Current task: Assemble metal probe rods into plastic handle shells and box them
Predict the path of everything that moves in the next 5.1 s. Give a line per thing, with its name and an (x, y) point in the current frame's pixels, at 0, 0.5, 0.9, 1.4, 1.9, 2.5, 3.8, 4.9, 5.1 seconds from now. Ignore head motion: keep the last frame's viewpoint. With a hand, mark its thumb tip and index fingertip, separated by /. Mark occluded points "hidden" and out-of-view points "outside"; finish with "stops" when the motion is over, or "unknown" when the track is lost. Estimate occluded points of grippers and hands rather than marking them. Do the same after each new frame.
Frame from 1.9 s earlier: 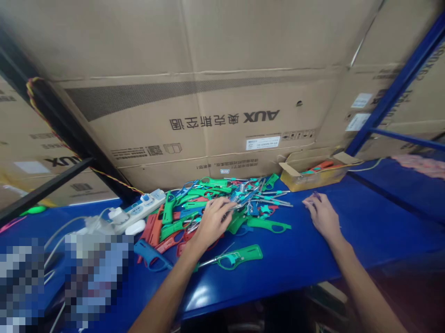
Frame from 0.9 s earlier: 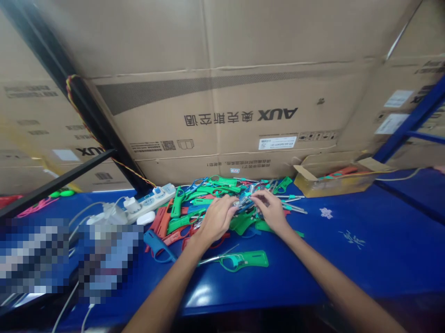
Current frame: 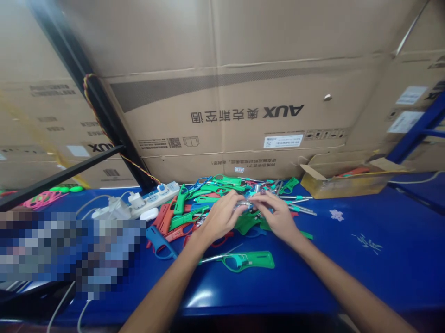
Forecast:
left hand: (245, 207)/(248, 202) (246, 207)/(248, 202) (247, 207)/(247, 202) (247, 207)/(247, 202) (248, 210)/(249, 204) (248, 209)/(247, 205) (250, 209)/(251, 205) (251, 201)/(261, 202) (251, 203)/(264, 208)
right hand: (255, 203)/(248, 202) (259, 204)/(253, 206) (259, 205)/(251, 206) (259, 206)/(249, 207) (259, 206)/(249, 206) (259, 207)/(248, 207) (260, 210)/(260, 212) (255, 208)/(251, 198) (253, 210)/(252, 202)

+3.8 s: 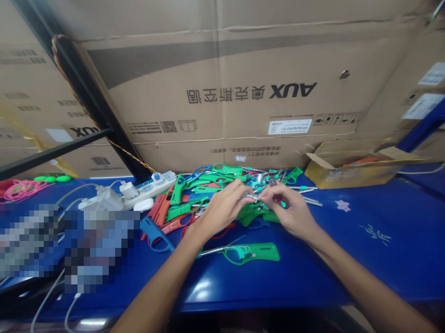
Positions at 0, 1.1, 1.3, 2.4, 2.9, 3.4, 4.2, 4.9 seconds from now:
small metal-tipped inner component: (253, 196) (256, 188) (257, 190) (257, 241) (254, 240) (255, 241) (256, 238) (256, 234)
left hand: (254, 199)/(254, 194) (255, 190)/(266, 191) (256, 192)/(269, 197) (243, 240)/(236, 237) (241, 238)/(241, 241) (245, 240)/(246, 242) (246, 238)/(248, 239) (245, 234)/(247, 238)
right hand: (265, 199)/(265, 202) (260, 197)/(255, 187) (258, 199)/(256, 191) (260, 252)/(260, 243) (261, 250)/(261, 242) (261, 249)/(262, 241) (258, 247)/(259, 242) (258, 240)/(258, 236)

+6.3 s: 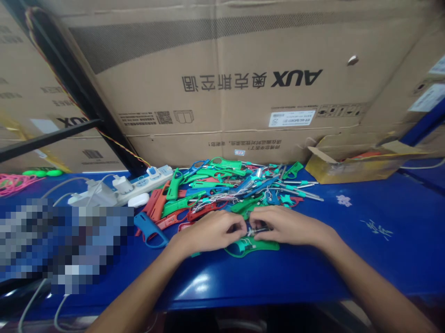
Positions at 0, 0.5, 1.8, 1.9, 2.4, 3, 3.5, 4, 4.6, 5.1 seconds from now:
green handle shell with metal probe rod: (252, 245) (253, 246) (252, 246) (252, 246) (252, 246) (253, 246) (253, 248) (248, 247) (248, 253) (252, 253)
small metal-tipped inner component: (255, 230) (255, 231) (255, 231) (255, 231) (255, 232) (255, 232) (255, 232) (257, 235) (257, 244) (259, 248)
left hand: (243, 232)/(245, 237) (241, 234)/(244, 237) (244, 234)/(244, 237) (244, 234)/(244, 237) (244, 234)/(245, 236) (241, 234)/(244, 237) (242, 231)/(245, 235) (218, 249)/(222, 238) (217, 249)/(222, 247) (223, 255)/(226, 254)
right hand: (256, 237)/(257, 232) (255, 239)/(257, 233) (256, 239)/(254, 235) (256, 239)/(255, 235) (254, 241)/(259, 238) (256, 242)/(259, 237) (255, 241)/(255, 236) (254, 241)/(253, 238) (259, 248)/(253, 237) (267, 251)/(256, 240)

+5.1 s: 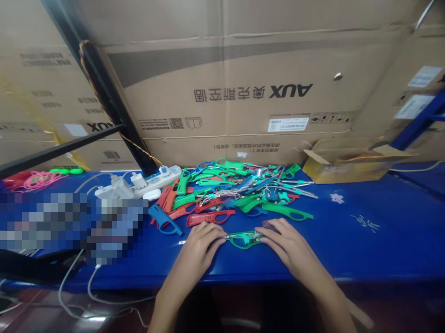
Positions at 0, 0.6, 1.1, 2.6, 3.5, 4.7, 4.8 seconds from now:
left hand: (226, 241)/(229, 241) (225, 242)/(230, 242) (224, 240)/(227, 240) (237, 233)/(235, 237) (241, 241)/(247, 238) stops
right hand: (265, 238)/(256, 230) (265, 235)/(255, 228) (264, 238)/(253, 231) (264, 248)/(245, 240) (264, 248)/(245, 235) stops

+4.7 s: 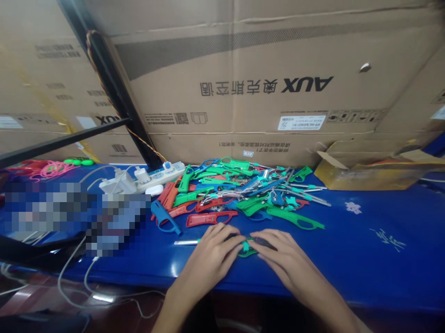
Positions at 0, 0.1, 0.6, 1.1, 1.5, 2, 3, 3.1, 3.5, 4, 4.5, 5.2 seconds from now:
green handle shell with metal probe rod: (250, 247) (250, 247) (253, 245) (260, 247) stops
green handle cover half: (294, 217) (294, 217) (294, 217) (294, 217) (288, 219) (335, 248) (266, 246) stops
left hand: (240, 247)/(249, 241) (240, 246)/(247, 241) (239, 244)/(241, 241) (233, 235)/(235, 227) (230, 231)/(233, 226) (243, 249)/(241, 225) (236, 242)/(237, 236) (234, 240)/(237, 233) (234, 240)/(237, 234) (233, 237)/(235, 233) (231, 236)/(235, 233) (233, 237)/(241, 232)
right hand: (262, 257)/(244, 242) (262, 257)/(245, 242) (261, 254)/(251, 241) (289, 226)/(281, 219) (289, 221)/(287, 222) (329, 244)/(331, 244) (285, 254)/(283, 237) (283, 254)/(279, 239) (278, 259)/(276, 240) stops

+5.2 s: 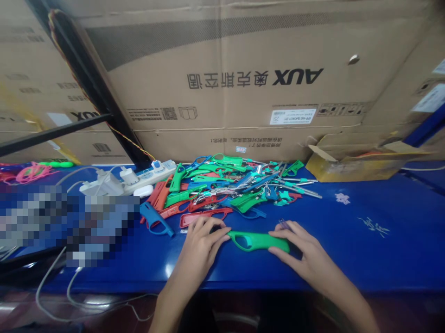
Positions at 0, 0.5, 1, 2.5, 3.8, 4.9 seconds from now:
green handle shell with metal probe rod: (257, 244) (258, 242) (260, 241) (260, 242) (254, 186) (250, 196)
green handle cover half: (260, 240) (260, 239) (262, 237) (263, 239) (255, 185) (251, 194)
left hand: (228, 235)/(236, 229) (229, 235)/(233, 231) (228, 234)/(235, 228) (232, 239)/(235, 231) (227, 186)/(229, 179) (240, 194)/(242, 188)
right hand: (273, 250)/(268, 236) (273, 246)/(266, 230) (281, 247)/(268, 231) (276, 249)/(278, 245) (258, 188)/(256, 182) (250, 200)/(249, 192)

